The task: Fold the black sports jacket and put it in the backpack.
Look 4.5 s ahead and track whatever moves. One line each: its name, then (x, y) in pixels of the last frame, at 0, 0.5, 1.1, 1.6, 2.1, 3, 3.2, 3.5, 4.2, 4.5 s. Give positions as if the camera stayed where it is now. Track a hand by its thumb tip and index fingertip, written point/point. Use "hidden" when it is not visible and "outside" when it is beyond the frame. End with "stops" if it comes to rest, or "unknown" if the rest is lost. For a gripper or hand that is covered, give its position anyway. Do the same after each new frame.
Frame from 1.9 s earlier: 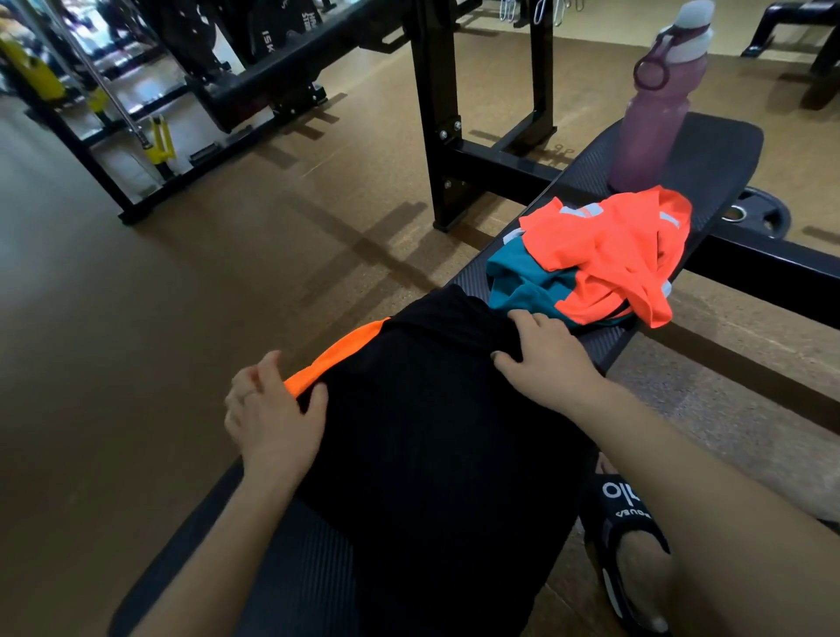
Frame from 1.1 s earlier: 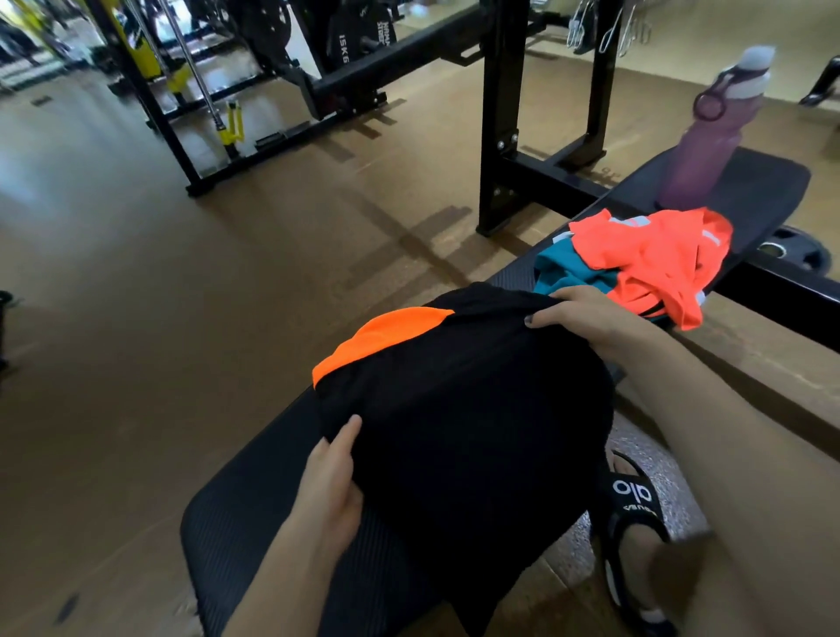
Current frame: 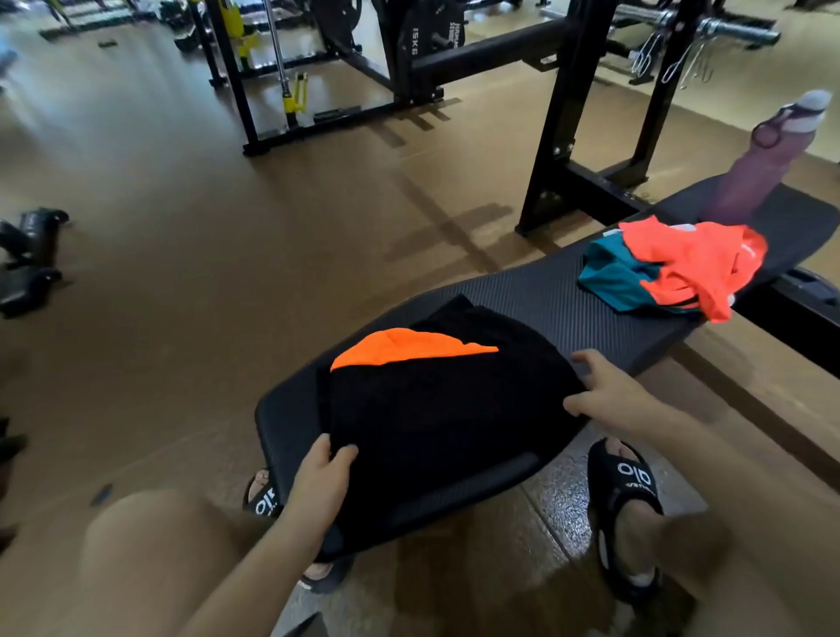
black sports jacket with orange panel: (446, 401) (442, 403) (439, 414) (443, 404) (445, 400) (439, 392) (436, 401) (436, 394) (427, 385) (423, 388)
left hand: (352, 445)/(362, 446) (366, 392)/(359, 395) (377, 401)/(361, 352) (390, 373)/(378, 381) (382, 379)/(376, 395) (354, 370)/(346, 377) (364, 401)/(359, 395) (362, 401)/(367, 393) (353, 361)/(304, 351) (352, 376)/(303, 353)
right hand: (559, 408)/(566, 365) (541, 388)/(545, 354) (525, 375)/(520, 321) (505, 352)/(508, 352) (489, 344)/(491, 352) (491, 325)/(505, 327) (487, 356)/(503, 338) (522, 355)/(507, 334) (492, 321)/(499, 282) (459, 330)/(462, 301)

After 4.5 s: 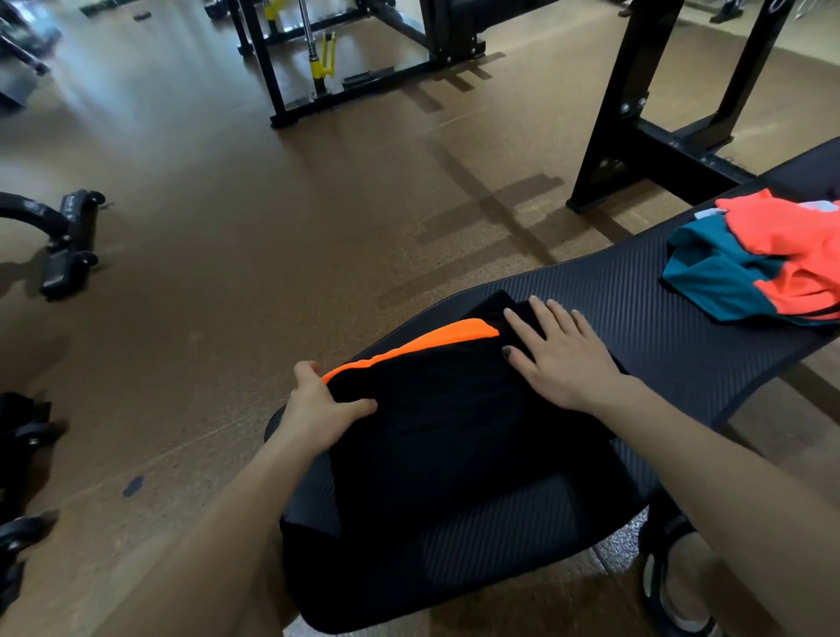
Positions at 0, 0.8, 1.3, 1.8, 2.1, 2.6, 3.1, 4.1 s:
black sports jacket with orange panel: (459, 414) (462, 415) (464, 412) (474, 404) (499, 380) (547, 396) stops
left hand: (374, 399)/(318, 366) (370, 394)/(370, 385) (357, 385)/(335, 414) (372, 409)/(347, 385) (417, 356)/(397, 350) (556, 346)/(541, 328) (536, 377)/(514, 323) (563, 423)/(538, 344)
right hand: (506, 344)/(510, 304) (483, 352)/(465, 296) (432, 381)/(422, 337) (425, 394)/(414, 351) (453, 363)/(434, 343) (571, 340)/(564, 351) (614, 385)/(594, 371) (564, 380)/(552, 334)

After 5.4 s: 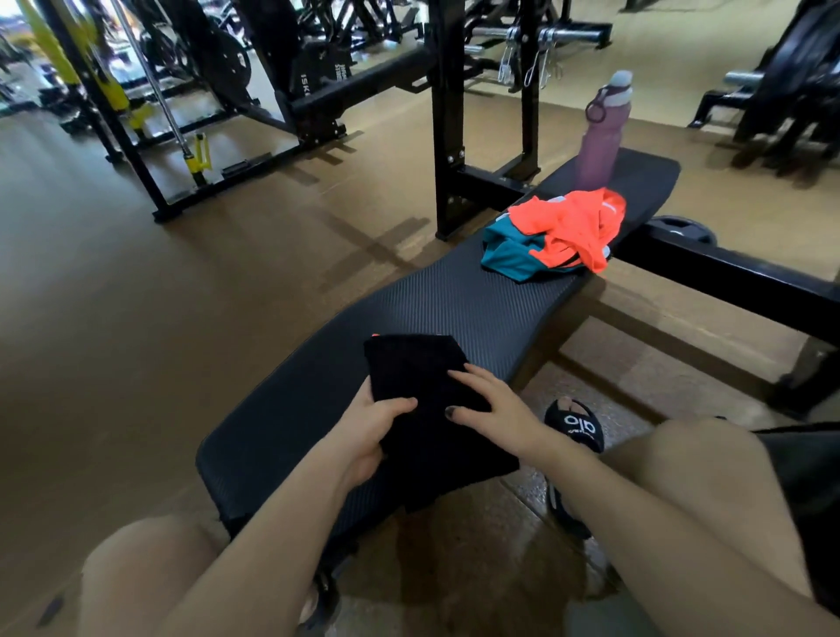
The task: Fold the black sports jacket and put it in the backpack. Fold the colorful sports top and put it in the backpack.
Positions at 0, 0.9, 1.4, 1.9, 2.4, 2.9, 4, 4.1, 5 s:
black sports jacket with orange panel: (430, 414) (768, 427) outside (801, 621) (793, 601) (798, 589) hidden hidden hidden
orange and teal sports top: (558, 234) (558, 234) (558, 234) (558, 234) (558, 234) (558, 234) (553, 231) (551, 232) (429, 364)
left hand: (418, 404)/(409, 365) (722, 396)/(758, 343) (751, 589)/(727, 547) (781, 591)/(765, 514) (745, 595)/(767, 553) (747, 582)/(749, 532) (522, 342)/(503, 301) (522, 342)/(502, 301) (388, 411)/(387, 380)
right hand: (446, 408)/(446, 368) (839, 468)/(803, 454) outside (793, 571)/(837, 594) (838, 625)/outside (818, 625)/outside (530, 276)/(536, 253) (529, 274)/(534, 263) (392, 400)/(388, 404)

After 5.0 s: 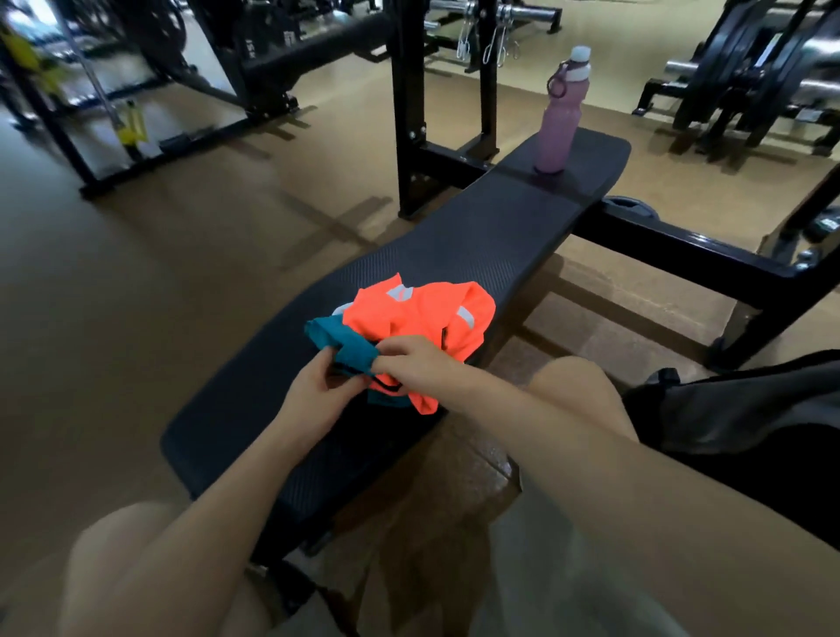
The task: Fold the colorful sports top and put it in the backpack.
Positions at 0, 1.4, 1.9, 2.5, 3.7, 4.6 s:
orange and teal sports top: (407, 331) (291, 372) (291, 380) (228, 350) (388, 370) (361, 344)
left hand: (369, 379)/(366, 348) (225, 348)/(224, 259) (203, 310)/(187, 310) (182, 346)/(202, 335) (417, 320)/(405, 295) (355, 399)/(321, 380)
right hand: (372, 368)/(369, 372) (308, 265)/(324, 252) (269, 359)/(290, 347) (49, 282)/(72, 239) (460, 289)/(468, 253) (380, 365)/(376, 343)

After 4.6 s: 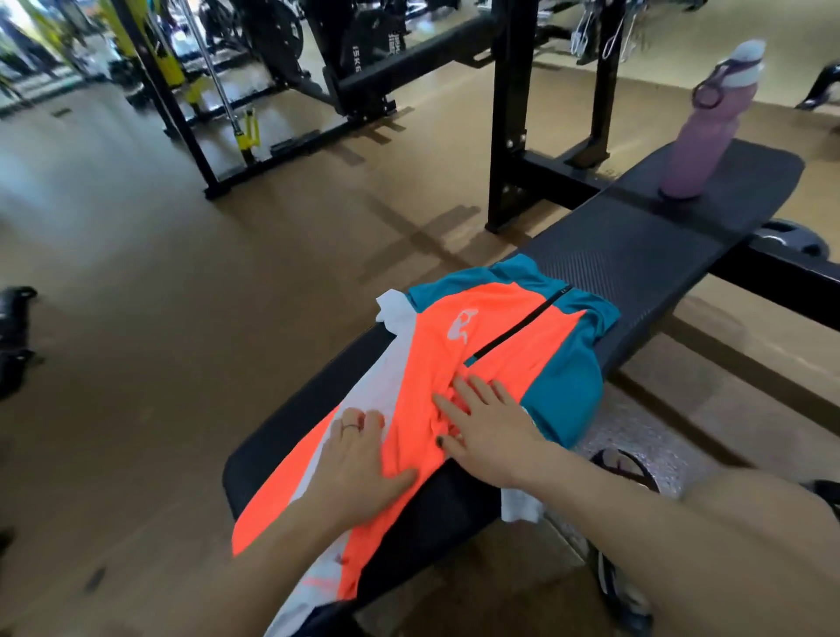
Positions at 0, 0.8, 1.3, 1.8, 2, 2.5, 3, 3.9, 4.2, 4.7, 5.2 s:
orange and teal sports top: (427, 401) (409, 414) (412, 416) (386, 442) (370, 466) (394, 453) (398, 449) (409, 428) (413, 417) (424, 418) (432, 425)
left hand: (413, 472)/(380, 436) (271, 456)/(250, 462) (262, 472)/(249, 491) (242, 516)/(224, 521) (221, 484)/(198, 501) (287, 518)/(276, 475) (224, 472)/(235, 460) (488, 511)/(471, 430) (476, 490)/(468, 420) (563, 491)/(583, 458) (540, 474)/(558, 454)
right hand: (444, 434)/(444, 398) (523, 464)/(488, 439) (372, 560)/(364, 504) (328, 565)/(321, 532) outside outside (407, 575)/(426, 563) (561, 413)/(577, 399) (610, 392)/(601, 388) (609, 412)/(598, 413) (627, 408)/(616, 403)

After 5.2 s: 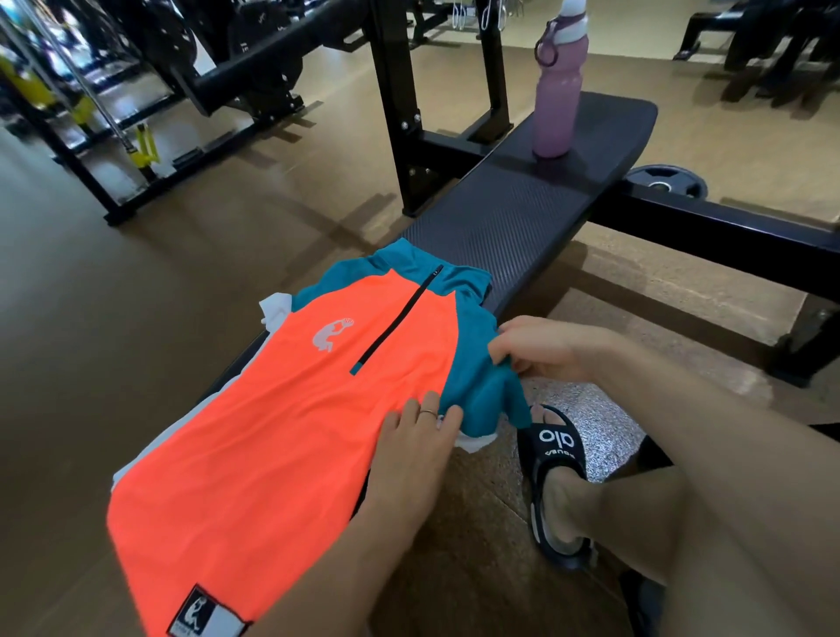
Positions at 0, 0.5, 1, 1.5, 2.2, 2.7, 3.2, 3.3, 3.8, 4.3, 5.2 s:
orange and teal sports top: (308, 420) (317, 437) (303, 424) (298, 418) (305, 414) (319, 405) (310, 393) (311, 395) (322, 384) (308, 383) (312, 376)
left hand: (431, 446)/(443, 424) (490, 478)/(472, 437) (408, 366)/(425, 364) (331, 392)/(344, 395) (299, 418)/(295, 406) (309, 303)/(305, 271) (244, 322)/(241, 320) (239, 325)/(238, 321) (347, 289)/(347, 272) (304, 286)/(307, 277) (230, 279)/(225, 266)
right hand: (494, 367)/(486, 363) (492, 364)/(477, 363) (397, 337)/(389, 338) (415, 400)/(398, 380) (468, 314)/(470, 302) (383, 328)/(372, 296) (380, 318)/(379, 289) (380, 317)/(380, 290) (378, 311)/(377, 282) (376, 290)/(371, 256) (387, 272)/(402, 240)

